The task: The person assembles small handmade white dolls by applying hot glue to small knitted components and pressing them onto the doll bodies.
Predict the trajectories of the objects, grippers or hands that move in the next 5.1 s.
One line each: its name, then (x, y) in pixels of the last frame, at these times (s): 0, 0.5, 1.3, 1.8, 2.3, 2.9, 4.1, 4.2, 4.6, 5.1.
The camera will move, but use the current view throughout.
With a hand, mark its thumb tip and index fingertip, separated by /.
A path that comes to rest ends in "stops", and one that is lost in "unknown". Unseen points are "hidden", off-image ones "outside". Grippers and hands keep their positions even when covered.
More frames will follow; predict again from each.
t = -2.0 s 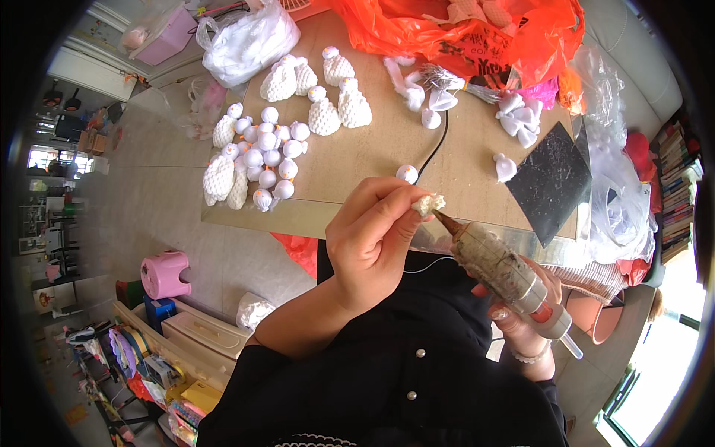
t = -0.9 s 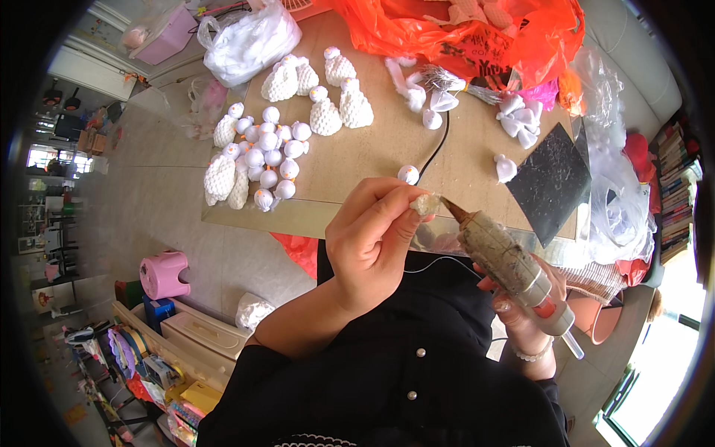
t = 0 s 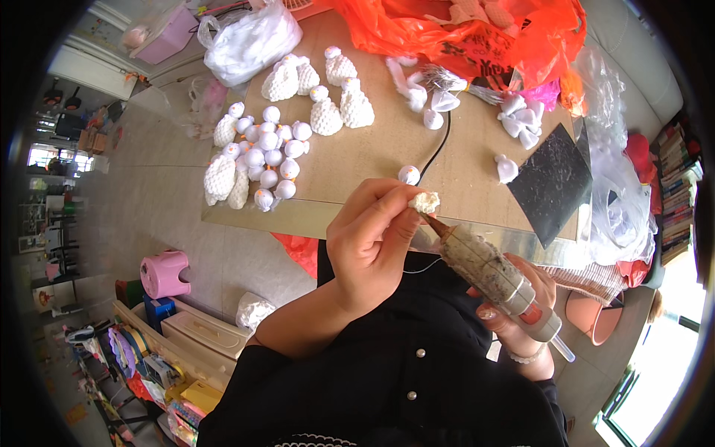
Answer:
hot glue gun: (493, 276) (501, 270) (546, 207) (537, 204) stops
white knitted doll body: (425, 202) (420, 203) (366, 196) (391, 212) (415, 219) (426, 222) (428, 235) (427, 236) (423, 239) (418, 222)
white doll head with orange beak: (409, 175) (409, 175) (409, 175) (409, 175) (463, 180) (437, 205) (437, 202) (438, 202) (435, 205) (439, 190)
left hand: (414, 207)/(420, 186) (412, 207)/(419, 188) (364, 196)/(373, 180) (386, 214)/(394, 201) (408, 221)/(415, 206) (422, 224)/(429, 211) (424, 220)/(438, 219) (425, 222)/(440, 219) (423, 225)/(439, 219) (418, 206)/(422, 189)
right hand: (471, 320)/(495, 254) (477, 312)/(498, 259) (542, 231)/(563, 216) (427, 205)/(400, 181) (485, 187)/(457, 148) (448, 218)/(440, 181) (450, 208)/(431, 176) (450, 209)/(431, 177) (449, 213)/(426, 180) (456, 198)/(441, 166)

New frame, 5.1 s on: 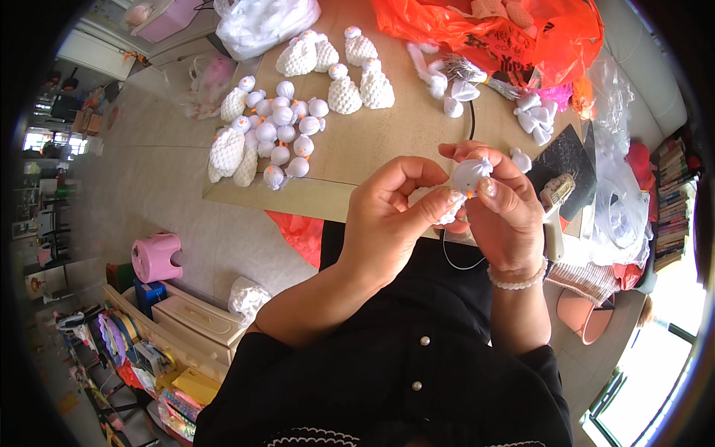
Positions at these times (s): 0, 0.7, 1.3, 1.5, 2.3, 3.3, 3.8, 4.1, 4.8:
white knitted doll body: (445, 207) (428, 186) (452, 200) (454, 206) (456, 202) (455, 194) (450, 199) (452, 200) (458, 194)
white doll head with orange beak: (470, 175) (464, 166) (458, 161) (463, 168) (465, 166) (484, 164) (479, 171) (480, 172) (489, 170)
left hand: (446, 190)/(449, 173) (439, 183)/(435, 159) (443, 177)/(439, 136) (449, 180)/(447, 146) (450, 175)/(449, 141) (450, 185)/(445, 154) (448, 189)/(440, 166) (452, 183)/(453, 166) (456, 178)/(447, 155)
right hand: (486, 185)/(471, 152) (459, 200)/(473, 158) (465, 192)/(475, 181) (465, 194)/(475, 183) (467, 190)/(481, 178) (476, 189)/(494, 152) (470, 196)/(490, 160) (473, 195)/(490, 161) (479, 195)/(500, 158)

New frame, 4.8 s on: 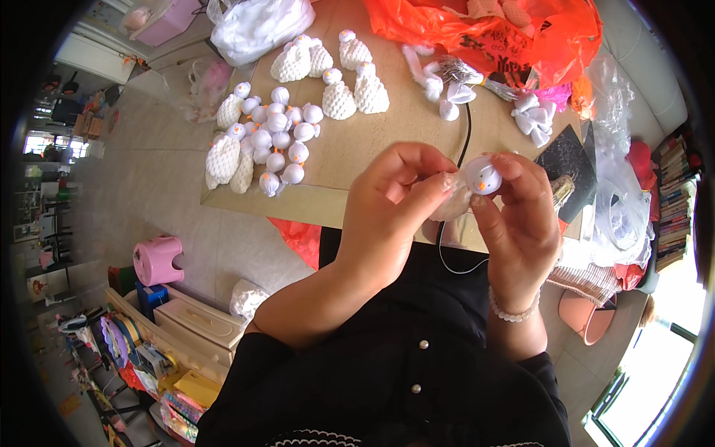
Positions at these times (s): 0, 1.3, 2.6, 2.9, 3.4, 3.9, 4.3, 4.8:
white doll head with orange beak: (483, 175) (485, 175) (499, 181) (492, 190) (496, 193) (497, 201) (493, 200) (490, 205)
left hand: (448, 185)/(440, 161) (458, 204)/(450, 177) (465, 211)/(448, 166) (462, 208)/(453, 179) (461, 206)/(458, 186) (471, 212)/(465, 187) (466, 196)/(462, 187) (466, 200)/(467, 190)
right hand: (474, 201)/(495, 163) (478, 202)/(498, 165) (488, 196)/(509, 176) (482, 207)/(504, 169) (487, 203)/(500, 177) (489, 212)/(507, 185) (487, 214)/(505, 186) (485, 216)/(502, 190)

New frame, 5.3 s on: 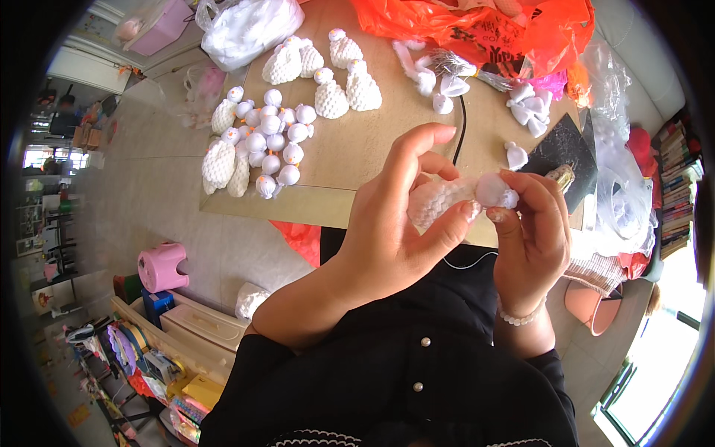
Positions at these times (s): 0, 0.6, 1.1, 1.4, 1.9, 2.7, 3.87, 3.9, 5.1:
white knitted doll body: (438, 201) (437, 216) (437, 198) (438, 204) (441, 205) (450, 205) (437, 199) (433, 191) (366, 127)
white doll head with orange beak: (495, 192) (490, 206) (491, 190) (495, 195) (496, 198) (502, 187) (478, 172) (476, 173) (417, 114)
left hand: (469, 208)/(448, 139) (459, 209)/(453, 197) (457, 201)/(449, 155) (462, 216)/(455, 188) (466, 216)/(457, 184) (458, 220)/(456, 170) (444, 182)/(449, 174) (448, 183)/(450, 174) (402, 131)/(388, 110)
right hand: (487, 203)/(505, 176) (474, 217)/(496, 189) (476, 200)/(496, 181) (486, 209)/(497, 177) (485, 212)/(496, 182) (500, 204)/(498, 172) (482, 184)/(482, 152) (483, 184)/(482, 152) (419, 122)/(422, 96)

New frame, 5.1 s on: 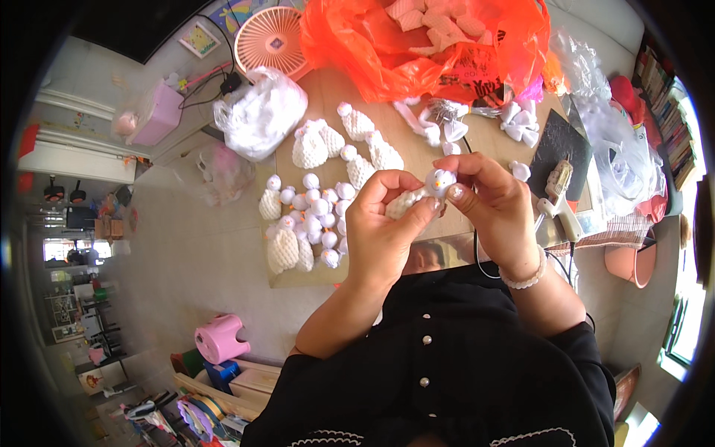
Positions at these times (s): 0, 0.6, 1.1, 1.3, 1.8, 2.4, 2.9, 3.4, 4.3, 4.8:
white knitted doll body: (407, 202) (377, 150) (388, 153) (406, 159) (472, 167) (530, 191) (501, 203) (489, 183) (485, 173) (503, 190)
white doll head with orange beak: (440, 182) (404, 130) (406, 125) (423, 122) (508, 142) (550, 160) (515, 168) (501, 145) (508, 143) (502, 147)
left hand: (433, 200)/(418, 184) (410, 149)/(385, 129) (387, 132)/(385, 125) (407, 133)/(397, 121) (499, 159)/(481, 144) (550, 182)/(526, 160) (503, 190)/(489, 169) (485, 156)/(470, 133) (504, 172)/(494, 156) (501, 166)/(496, 156)
right hand: (443, 187)/(439, 166) (413, 138)/(407, 116) (417, 133)/(409, 109) (430, 128)/(425, 104) (513, 150)/(506, 123) (549, 169)/(544, 147) (517, 179)/(510, 155) (504, 156)/(496, 132) (515, 154)/(504, 128) (507, 152)/(496, 133)

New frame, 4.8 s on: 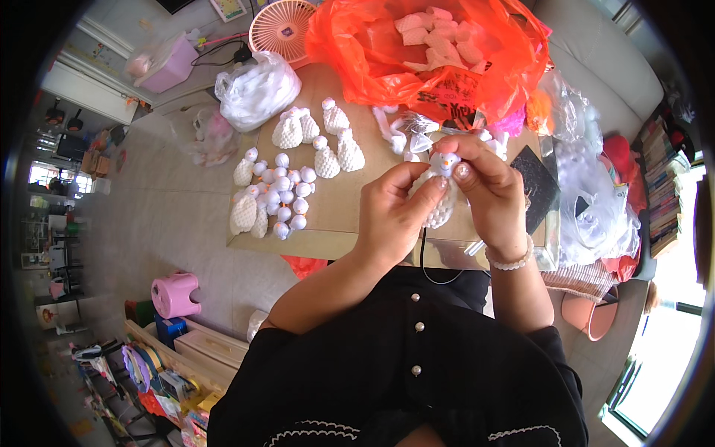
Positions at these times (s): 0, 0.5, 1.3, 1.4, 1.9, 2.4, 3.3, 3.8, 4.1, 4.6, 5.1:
white knitted doll body: (437, 201) (437, 197) (433, 203) (444, 204) (430, 191) (418, 194) (421, 192) (419, 192) (430, 198) (424, 197) (426, 205)
white doll head with orange beak: (445, 163) (455, 166) (456, 177) (468, 173) (461, 168) (457, 178) (457, 178) (459, 186) (462, 182) (451, 177) (451, 177)
left hand: (439, 180)/(440, 171) (439, 186)/(443, 168) (445, 190)/(458, 183) (441, 187)/(462, 187) (446, 195)/(435, 162) (441, 188)/(434, 183) (442, 197)/(436, 165) (444, 201)/(433, 164) (433, 193)/(426, 159) (430, 189)/(428, 182) (431, 186)/(430, 176)
right hand: (449, 168)/(439, 149) (457, 173)/(452, 150) (461, 184)/(458, 164) (469, 186)/(466, 164) (464, 186)/(464, 152) (460, 186)/(464, 169) (457, 194)/(458, 161) (455, 198)/(460, 172) (461, 193)/(463, 170) (448, 189)/(456, 166) (452, 188)/(456, 168)

